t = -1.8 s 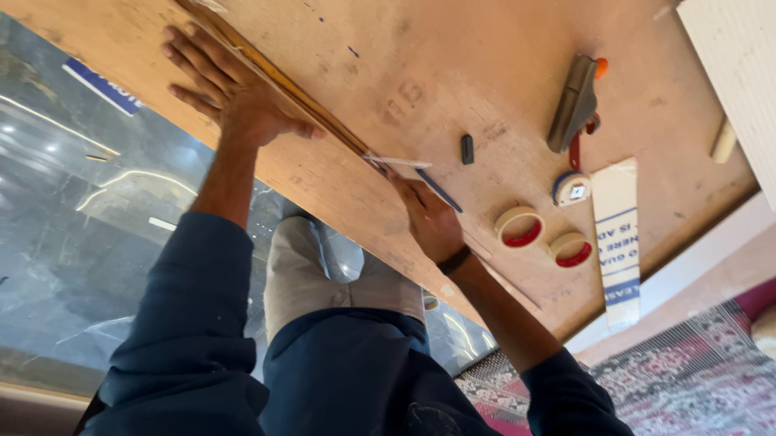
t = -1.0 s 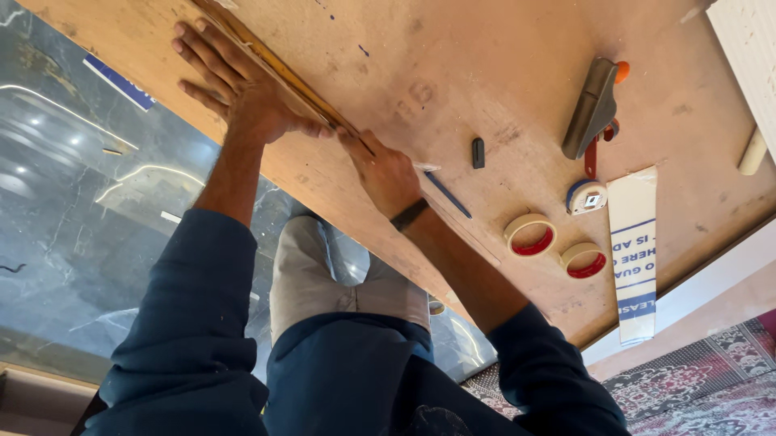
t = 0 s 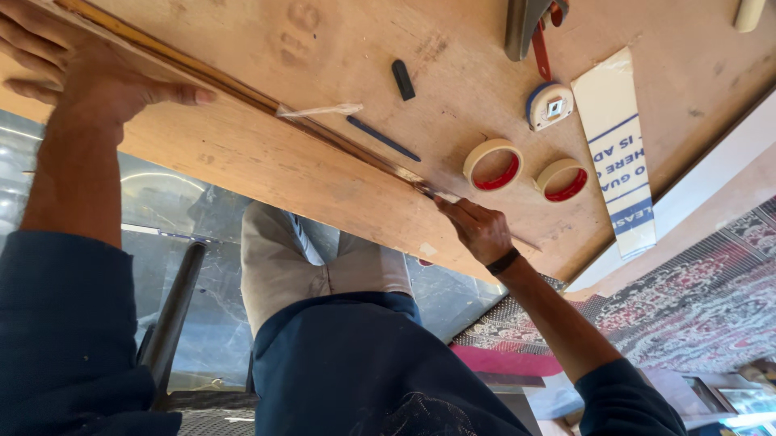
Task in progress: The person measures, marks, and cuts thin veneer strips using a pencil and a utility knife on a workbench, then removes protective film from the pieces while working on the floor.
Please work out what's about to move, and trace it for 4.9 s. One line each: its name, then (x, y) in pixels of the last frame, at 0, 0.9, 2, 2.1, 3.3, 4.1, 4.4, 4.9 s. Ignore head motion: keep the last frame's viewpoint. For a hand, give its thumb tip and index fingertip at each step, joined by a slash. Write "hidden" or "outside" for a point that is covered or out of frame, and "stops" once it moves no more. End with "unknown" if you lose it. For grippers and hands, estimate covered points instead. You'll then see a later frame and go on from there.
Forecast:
long wooden plank: (206, 145) (206, 145) (206, 145) (206, 145) (206, 145) (206, 145) (56, 39) (279, 194)
black utility knife: (430, 194) (338, 136) (475, 217) (479, 221) (253, 71) outside stops
left hand: (205, 106)/(134, 41) (203, 83)/outside (205, 100)/(149, 37) (204, 101)/(149, 42) (203, 79)/outside (168, 69)/outside (163, 97)/outside (258, 224)/(250, 205)
right hand: (447, 214)/(439, 201) (345, 157)/(312, 127) (481, 231)/(474, 219) (488, 234)/(480, 221) (216, 98)/(153, 68) (263, 243)/(252, 179) (256, 220)/(234, 178) (355, 243)/(331, 214)

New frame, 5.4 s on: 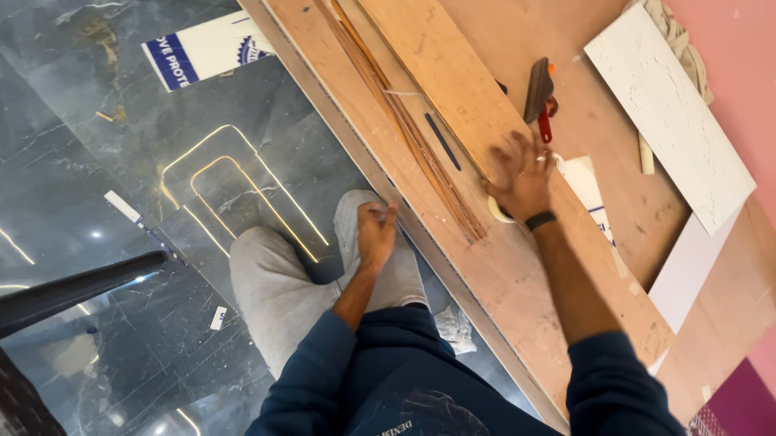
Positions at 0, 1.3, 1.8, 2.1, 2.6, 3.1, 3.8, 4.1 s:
long wooden plank: (485, 127) (483, 156) (483, 156) (483, 156) (483, 156) (483, 156) (480, 132) (470, 136)
wood-grain veneer strip: (378, 82) (312, 128) (308, 134) (310, 137) (314, 138) (284, 228) (186, 262) (160, 256)
left hand: (395, 207)/(376, 206) (340, 263)/(365, 259) (346, 315)/(356, 317) (347, 329)/(354, 331) (361, 328)/(353, 316) (412, 353)/(404, 334) (297, 288)/(298, 286) (272, 282)/(275, 284)
right hand: (483, 184)/(493, 152) (366, 323)/(361, 323) (371, 324)/(364, 330) (372, 331)/(365, 334) (368, 344)/(361, 331) (498, 260)/(496, 238) (518, 241)/(557, 193) (502, 253)/(533, 192)

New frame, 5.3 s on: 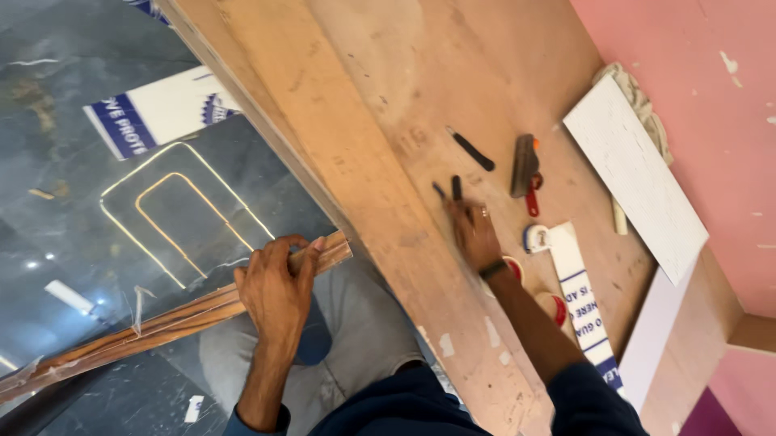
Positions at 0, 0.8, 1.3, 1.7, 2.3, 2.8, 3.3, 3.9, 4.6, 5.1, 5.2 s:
wood-grain veneer strip: (152, 333) (259, 227) (249, 230) (241, 225) (251, 233) (243, 228) stops
hand plane with orange knob: (525, 166) (464, 180) (407, 144) (407, 150) (403, 146) (399, 145) (411, 151) (397, 144) (410, 160) (402, 142) (395, 135)
dark blue pencil: (446, 201) (497, 99) stops
small black blade case: (456, 188) (498, 37) stops
left hand: (317, 245)/(300, 244) (392, 158)/(390, 151) (386, 153)/(381, 144) (387, 150)/(384, 145) (384, 147)/(381, 144) (381, 146)/(379, 142) (392, 149)/(387, 139) (382, 146)/(380, 138) (384, 142)/(383, 136) (387, 151)/(385, 139) (382, 145)/(383, 139)
right hand: (460, 222)/(455, 207) (452, 184)/(455, 166) (407, 127)/(404, 125) (400, 125)/(405, 131) (395, 115)/(405, 129) (396, 115)/(403, 123) (408, 120)/(409, 126) (397, 118)/(403, 126) (404, 129)/(409, 136) (392, 106)/(399, 117) (396, 113)/(405, 123)

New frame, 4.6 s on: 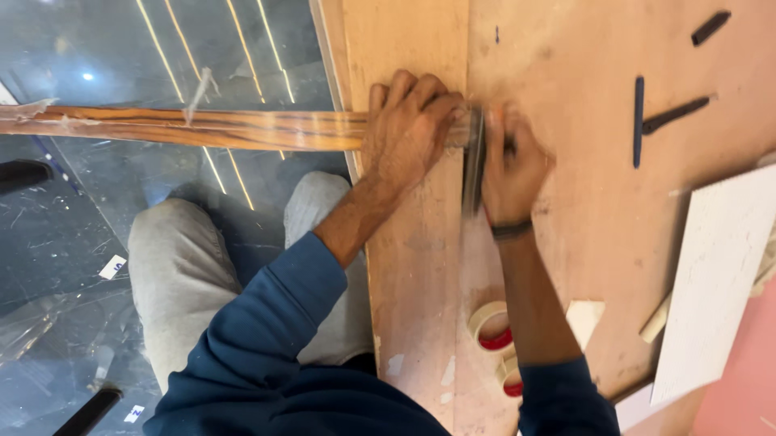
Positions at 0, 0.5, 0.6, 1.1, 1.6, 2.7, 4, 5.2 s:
wood-grain veneer strip: (194, 127) (200, 131) (197, 133) (194, 128) (184, 116) (196, 124) (187, 125) (170, 123)
hand plane with orange knob: (477, 161) (480, 127) (477, 109) (474, 175) (492, 80) (476, 149) (480, 100) (477, 95)
left hand: (456, 113)/(460, 102) (453, 127)/(460, 109) (451, 116)/(457, 106) (457, 116)/(460, 106) (458, 152)/(463, 98) (462, 141)/(461, 93) (455, 142)/(455, 101) (452, 139)/(454, 104)
right hand: (495, 109)/(494, 121) (498, 63)/(497, 83) (498, 76)/(498, 96) (492, 116)/(493, 125) (479, 67)/(504, 52) (495, 96)/(493, 115) (496, 62)/(500, 94) (477, 45)/(486, 69)

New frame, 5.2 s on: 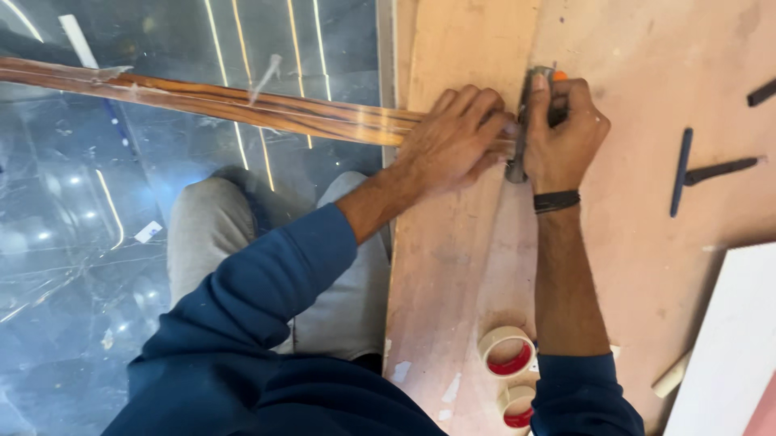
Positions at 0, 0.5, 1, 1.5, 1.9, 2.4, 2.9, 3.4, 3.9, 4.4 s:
wood-grain veneer strip: (242, 107) (261, 109) (257, 101) (267, 110) (257, 112) (191, 106) (162, 225) outside outside outside
hand plane with orange knob: (531, 121) (518, 159) (537, 107) (532, 139) (525, 125) (517, 179) (540, 250) stops
left hand: (501, 160)/(509, 126) (499, 159)/(509, 116) (503, 160)/(514, 113) (508, 161)/(519, 116) (503, 160)/(510, 118) (497, 160)/(506, 115) (452, 285)/(468, 272) outside outside outside
right hand: (541, 74)/(546, 98) (532, 116)/(540, 144) (551, 43)/(556, 76) (547, 89)/(552, 117) (538, 72)/(544, 102) (531, 145)/(540, 135) (454, 294)/(486, 247) outside outside outside

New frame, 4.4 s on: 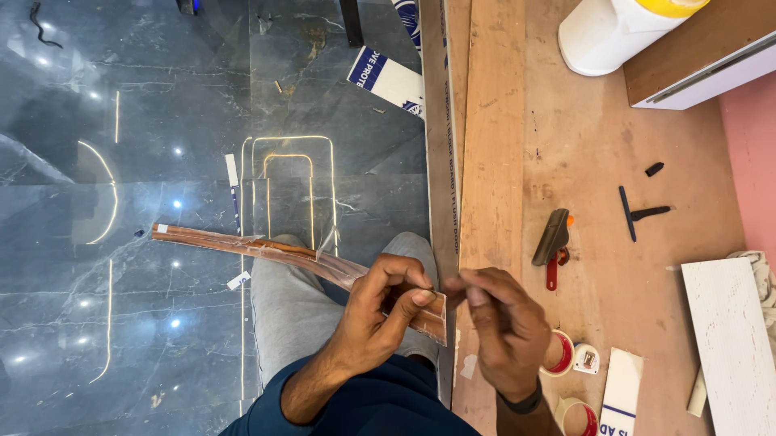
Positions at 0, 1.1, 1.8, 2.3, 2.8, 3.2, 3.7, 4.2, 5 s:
wood-grain veneer strip: (309, 259) (291, 295) (300, 266) (303, 265) (300, 309) (294, 322) (306, 340) (362, 312) (390, 305)
left hand: (427, 293)/(420, 279) (410, 336)/(403, 307) (455, 379)/(431, 333) (463, 375)/(425, 339) (517, 417)/(483, 388) (565, 329)/(532, 303) (572, 296)/(539, 270) (496, 304)/(462, 263) (397, 287)/(390, 303)
right hand: (476, 293)/(466, 275) (392, 353)/(407, 302) (408, 346)/(416, 313) (417, 347)/(431, 341) (351, 362)/(342, 328) (424, 291)/(391, 311) (441, 282)/(409, 312) (429, 272)/(404, 297) (520, 210)/(483, 258)

